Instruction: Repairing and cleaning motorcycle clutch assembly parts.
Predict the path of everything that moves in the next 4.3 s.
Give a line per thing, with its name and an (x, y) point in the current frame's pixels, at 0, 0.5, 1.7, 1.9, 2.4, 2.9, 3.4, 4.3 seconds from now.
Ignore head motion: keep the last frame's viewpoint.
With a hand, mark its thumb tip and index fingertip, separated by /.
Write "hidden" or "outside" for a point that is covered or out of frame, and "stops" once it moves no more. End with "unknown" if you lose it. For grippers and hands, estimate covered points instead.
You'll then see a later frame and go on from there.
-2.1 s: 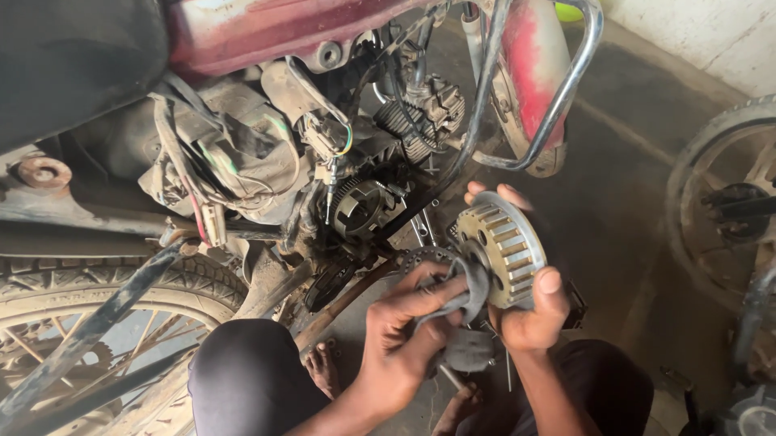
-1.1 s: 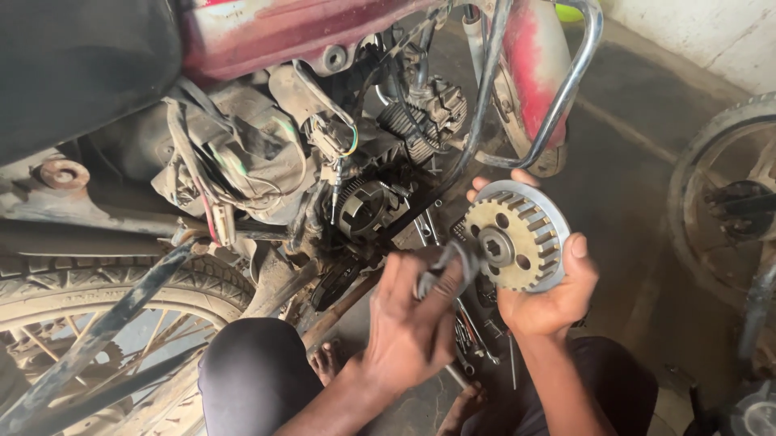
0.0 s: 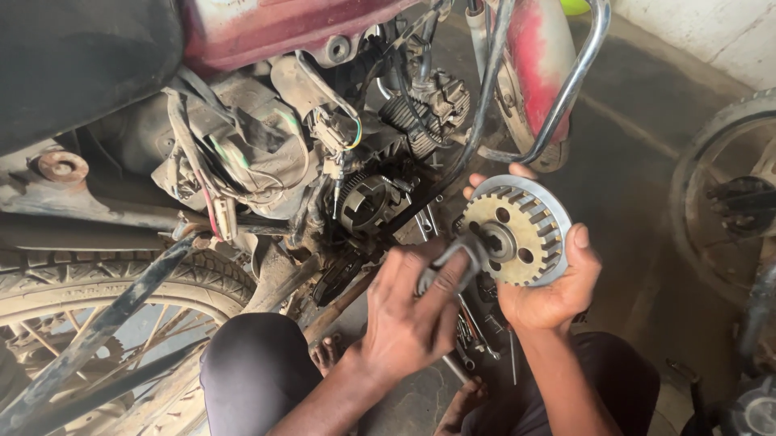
splined metal clutch hub: (515, 231) (514, 236) (479, 250) (475, 254) (463, 260) (455, 260) (510, 256) (435, 296)
gray cleaning rag: (455, 263) (465, 259) (445, 268) (437, 264) (430, 271) (430, 286) (419, 269) (384, 272)
left hand: (447, 297)/(465, 250) (453, 303)/(489, 257) (452, 302)/(480, 284) (444, 292)/(465, 266) (425, 286)/(429, 251) (428, 292)/(429, 263) (418, 269)/(400, 236) (396, 289)/(414, 266)
right hand: (587, 229)/(515, 169) (585, 235)/(507, 176) (534, 247)/(460, 201) (529, 248)/(454, 202) (509, 264)/(451, 210) (506, 273)/(451, 212) (589, 255)/(507, 194) (471, 332)/(432, 249)

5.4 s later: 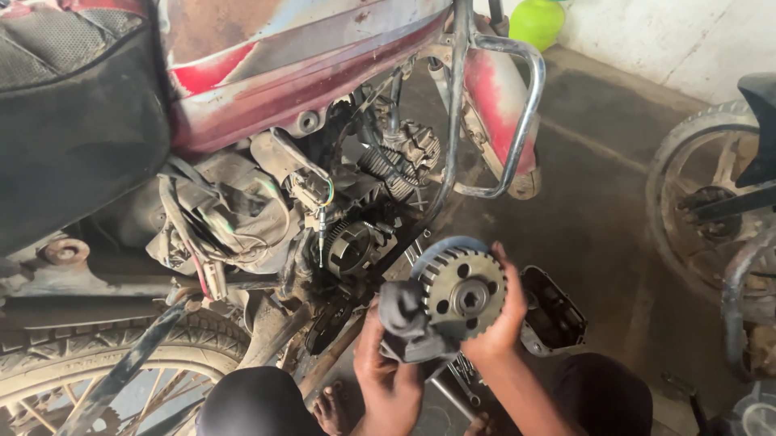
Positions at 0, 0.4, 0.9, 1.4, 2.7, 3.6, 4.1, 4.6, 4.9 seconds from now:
splined metal clutch hub: (461, 288) (451, 315) (380, 261) (401, 277) (401, 306) (412, 304) (419, 360) (474, 337) (565, 259)
gray cleaning rag: (410, 322) (387, 304) (336, 295) (348, 297) (351, 304) (360, 290) (375, 314) (391, 351) (411, 368)
left hand: (419, 337)/(409, 312) (393, 323)/(390, 288) (340, 300)/(309, 265) (351, 299)/(344, 266) (350, 295)/(351, 274) (356, 296)/(364, 253) (387, 315)/(396, 281) (408, 328)/(412, 300) (475, 396)/(483, 380)
right hand: (508, 257)/(468, 243) (473, 262)/(463, 281) (422, 281)/(411, 264) (447, 277)/(427, 250) (397, 353)/(417, 247) (409, 348)/(417, 240) (443, 417)/(404, 308) (520, 390)/(450, 276) (629, 304)/(538, 203)

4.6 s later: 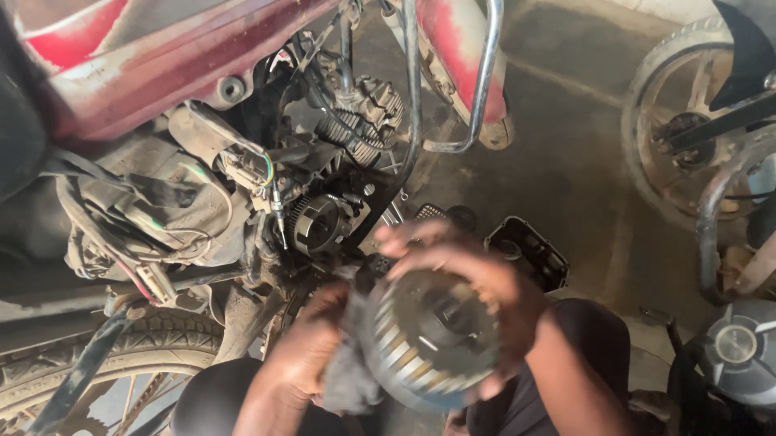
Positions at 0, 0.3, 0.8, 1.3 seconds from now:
splined metal clutch hub: (433, 337) (538, 231) (411, 268) (357, 290)
gray cleaning rag: (352, 351) (375, 368) (416, 396) (416, 396)
left hand: (374, 319)/(380, 286) (455, 381)/(464, 361) (339, 266)/(401, 249) (269, 261)/(359, 236)
right hand: (487, 397)/(403, 266) (614, 281)/(505, 166) (425, 329)/(412, 199) (437, 334)/(388, 209)

